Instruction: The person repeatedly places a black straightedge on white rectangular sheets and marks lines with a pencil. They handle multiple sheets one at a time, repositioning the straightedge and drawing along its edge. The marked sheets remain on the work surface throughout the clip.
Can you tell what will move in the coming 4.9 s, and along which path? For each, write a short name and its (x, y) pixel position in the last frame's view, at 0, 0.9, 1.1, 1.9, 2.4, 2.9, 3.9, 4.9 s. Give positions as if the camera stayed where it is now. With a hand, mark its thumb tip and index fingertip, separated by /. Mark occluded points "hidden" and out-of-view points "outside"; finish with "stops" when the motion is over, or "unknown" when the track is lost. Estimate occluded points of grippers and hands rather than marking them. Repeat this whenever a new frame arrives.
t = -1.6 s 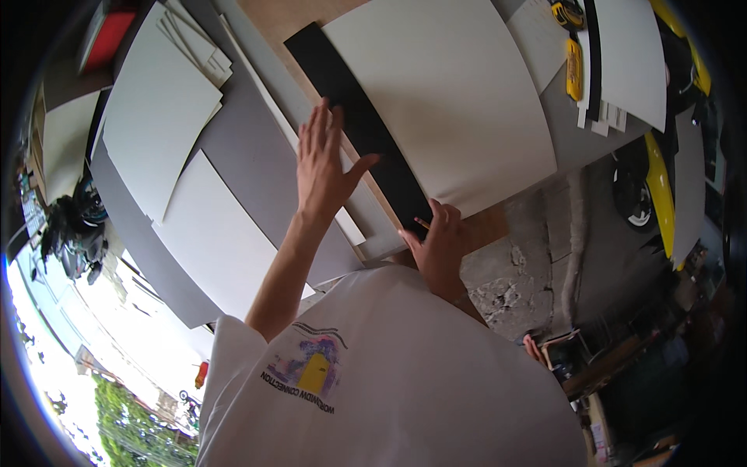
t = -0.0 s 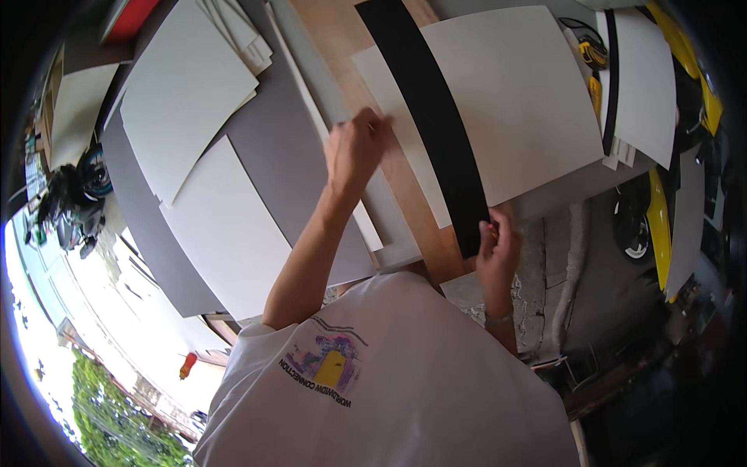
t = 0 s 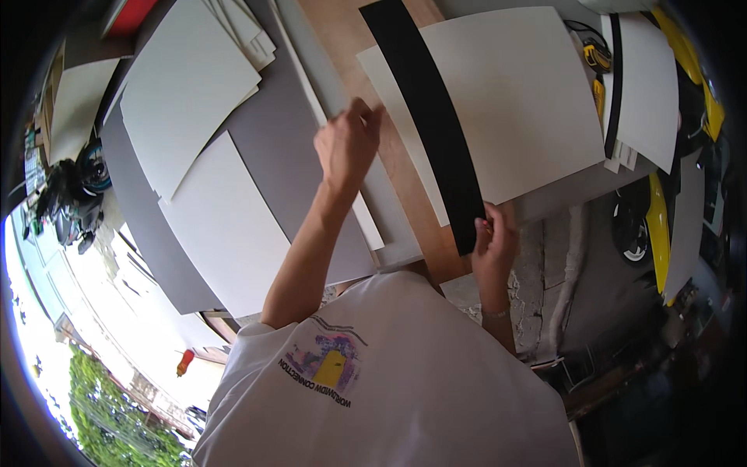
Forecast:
black straightedge: (437, 117) (425, 117) (426, 118) (432, 118) (431, 119) (427, 120) (423, 118) (418, 121)
yellow pencil: hidden (463, 218) (465, 219) (466, 220) (466, 221) (468, 223) hidden (424, 69)
left hand: (388, 117)/(369, 104) (423, 133)/(411, 67) (422, 133)/(410, 68) unknown
right hand: (478, 219)/(485, 204) (442, 215)/(471, 187) (442, 216)/(471, 189) (443, 218)/(471, 190) (445, 218)/(472, 190) (445, 220)/(472, 192) (461, 209)/(478, 191) (417, 75)/(416, 58)

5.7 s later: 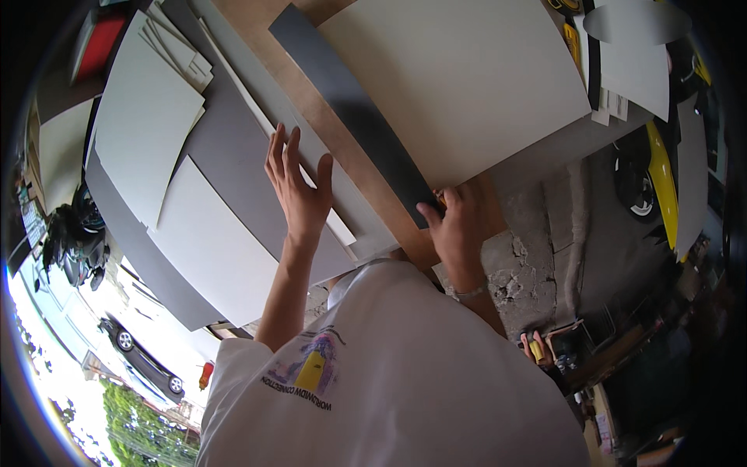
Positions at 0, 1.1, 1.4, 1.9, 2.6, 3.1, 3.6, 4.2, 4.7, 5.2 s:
black straightedge: (362, 111) (458, 75) (384, 95) (372, 101) (379, 95) (380, 95) (380, 95) (370, 97) stops
yellow pencil: (440, 197) (514, 216) (497, 213) (471, 209) (441, 205) (443, 204) (444, 205) (445, 204) (442, 202) (397, 117)
white rectangular sheet: (458, 77) (408, 83) (428, 71) stops
left hand: (331, 153)/(305, 123) (329, 106)/(336, 108) (335, 102)/(308, 89) (360, 109)/(317, 39) unknown
right hand: (420, 204)/(438, 194) (491, 198)/(494, 190) (441, 181)/(445, 161) (440, 190)/(440, 166) (414, 211)/(438, 174) (417, 211)/(438, 174) (416, 211)/(437, 175) (418, 209)/(437, 176) (416, 210)/(435, 176) (434, 190)/(446, 175)

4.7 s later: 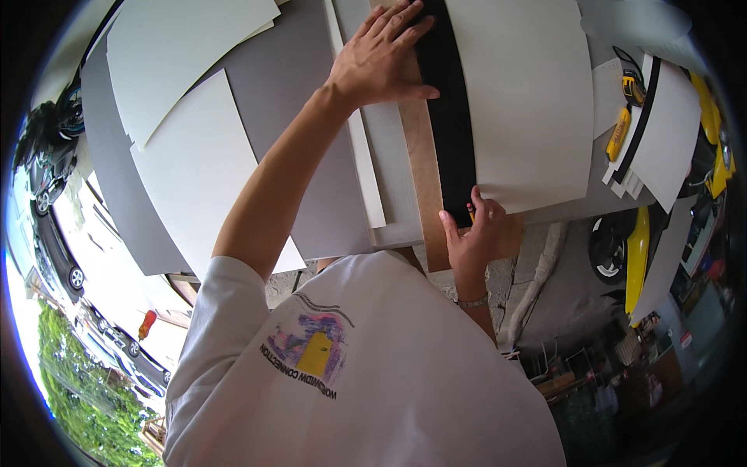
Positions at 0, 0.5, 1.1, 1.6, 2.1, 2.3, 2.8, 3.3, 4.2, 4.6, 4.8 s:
black straightedge: (451, 92) (451, 97) (449, 97) (446, 96) (427, 100) (495, 143) (628, 254) (555, 117) (450, 109) stops
yellow pencil: (472, 214) (474, 123) outside (482, 229) (457, 211) (472, 220) (506, 243) (544, 270) (489, 240) (467, 229) (469, 228)
white rectangular sheet: (512, 92) (512, 92) (512, 92) (512, 92) (512, 92) (512, 92) (492, 105) (528, 121) stops
left hand: (438, 91)/(433, 17) (447, 141)/(441, 62) (445, 143)/(438, 60) (443, 142)/(439, 61) (385, 112)/(370, 67) (413, 62)/(409, 25) (495, 3)/outside (424, 80)/(420, 84) unknown
right hand: (442, 212)/(474, 188) (477, 201)/(490, 192) outside (481, 241)/(484, 229) (429, 215)/(458, 204) (509, 264)/(504, 261) (581, 296)/(575, 284) (525, 250)/(525, 235) (451, 222)/(487, 199) (436, 221)/(473, 201) (438, 221)/(474, 202)

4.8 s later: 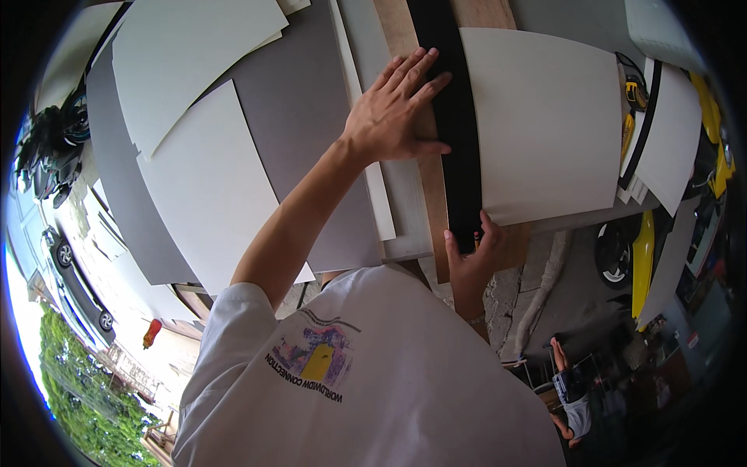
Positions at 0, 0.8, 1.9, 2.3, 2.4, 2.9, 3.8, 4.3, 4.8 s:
black straightedge: (456, 120) (457, 122) (458, 121) (458, 121) (459, 123) (458, 122) (452, 127) (527, 155) (637, 240)
yellow pencil: (477, 238) (477, 238) (476, 235) (477, 236) (481, 237) (507, 67) hidden hidden hidden
white rectangular sheet: (535, 125) (535, 125) (535, 125) (535, 125) (535, 125) (535, 125) (535, 125) (535, 125) (528, 139)
left hand: (451, 151)/(452, 74) (449, 151)/(452, 72) (449, 149)/(452, 73) (449, 147)/(451, 72) (448, 147)/(451, 74) (444, 149)/(449, 74) (442, 148)/(446, 74) (440, 125)/(440, 82) (552, 60)/(530, 31)
right hand: (446, 232)/(482, 212) (448, 231)/(482, 210) (447, 231)/(480, 209) (450, 231)/(479, 210) (464, 231)/(484, 214) (506, 71)/(504, 60) (469, 260)/(486, 251) (533, 271)/(533, 266) (579, 310)/(576, 297)

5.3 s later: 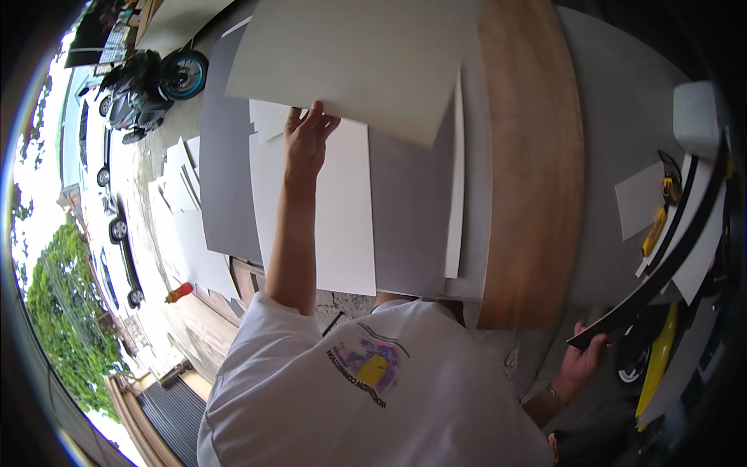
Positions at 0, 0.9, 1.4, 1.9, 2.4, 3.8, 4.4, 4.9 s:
black straightedge: (670, 266) (614, 134) (679, 225) (682, 252) (530, 184) (518, 184) stops
white rectangular sheet: (356, 53) (338, 66) stops
white rectangular sheet: (321, 204) (325, 210) (226, 240) (567, 186) (579, 200) stops
left hand: (318, 100)/(317, 94) (295, 285)/(299, 286) (164, 322)/(164, 300) (492, 153)/(498, 164) (514, 195)/(523, 151) (510, 209)/(529, 160) stops
right hand: (603, 342)/(596, 329) (571, 275)/(568, 265) (607, 315)/(598, 302) (587, 332)/(587, 335) (518, 278)/(539, 255) (496, 276)/(527, 258) stops

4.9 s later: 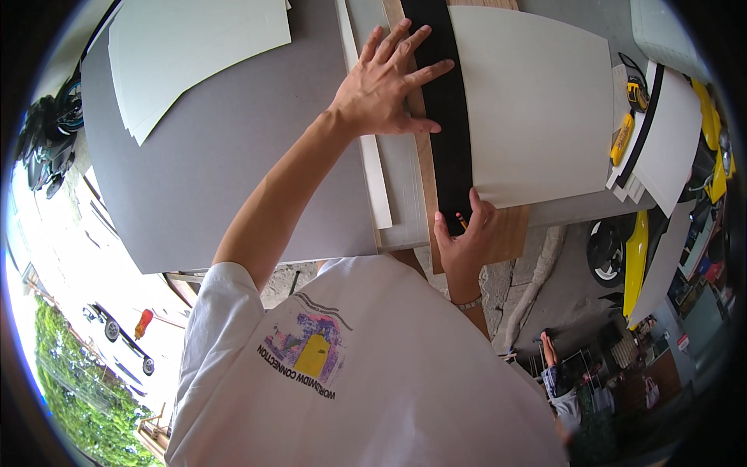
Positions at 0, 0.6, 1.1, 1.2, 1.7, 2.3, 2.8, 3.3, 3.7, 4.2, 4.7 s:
black straightedge: (448, 100) (448, 102) (449, 102) (449, 102) (448, 101) (448, 101) (451, 103) (450, 101) (445, 103) (435, 104) (491, 171)
yellow pencil: (462, 221) (463, 222) (462, 222) (462, 222) (461, 223) (463, 222) (478, 138) (485, 36) (484, 122) (459, 211) (494, 231)

